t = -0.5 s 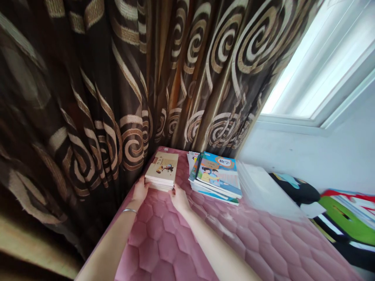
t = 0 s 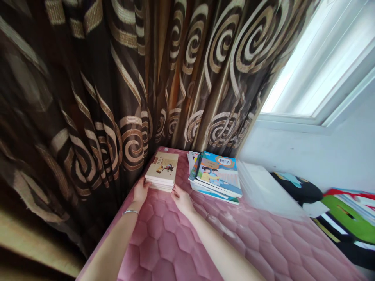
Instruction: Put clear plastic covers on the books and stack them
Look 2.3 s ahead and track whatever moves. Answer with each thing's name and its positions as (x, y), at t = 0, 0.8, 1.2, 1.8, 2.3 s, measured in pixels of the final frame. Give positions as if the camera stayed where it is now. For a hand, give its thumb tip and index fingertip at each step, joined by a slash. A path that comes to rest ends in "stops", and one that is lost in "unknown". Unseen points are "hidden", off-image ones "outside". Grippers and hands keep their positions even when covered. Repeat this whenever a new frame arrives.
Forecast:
left hand: (148, 183)/(146, 176) (147, 183)/(146, 177) (148, 182)/(146, 173) (147, 182)/(145, 172) (168, 249)/(168, 230)
right hand: (172, 193)/(170, 183) (172, 194)/(171, 182) (170, 193)/(172, 180) (170, 193)/(173, 177) (225, 258)/(216, 238)

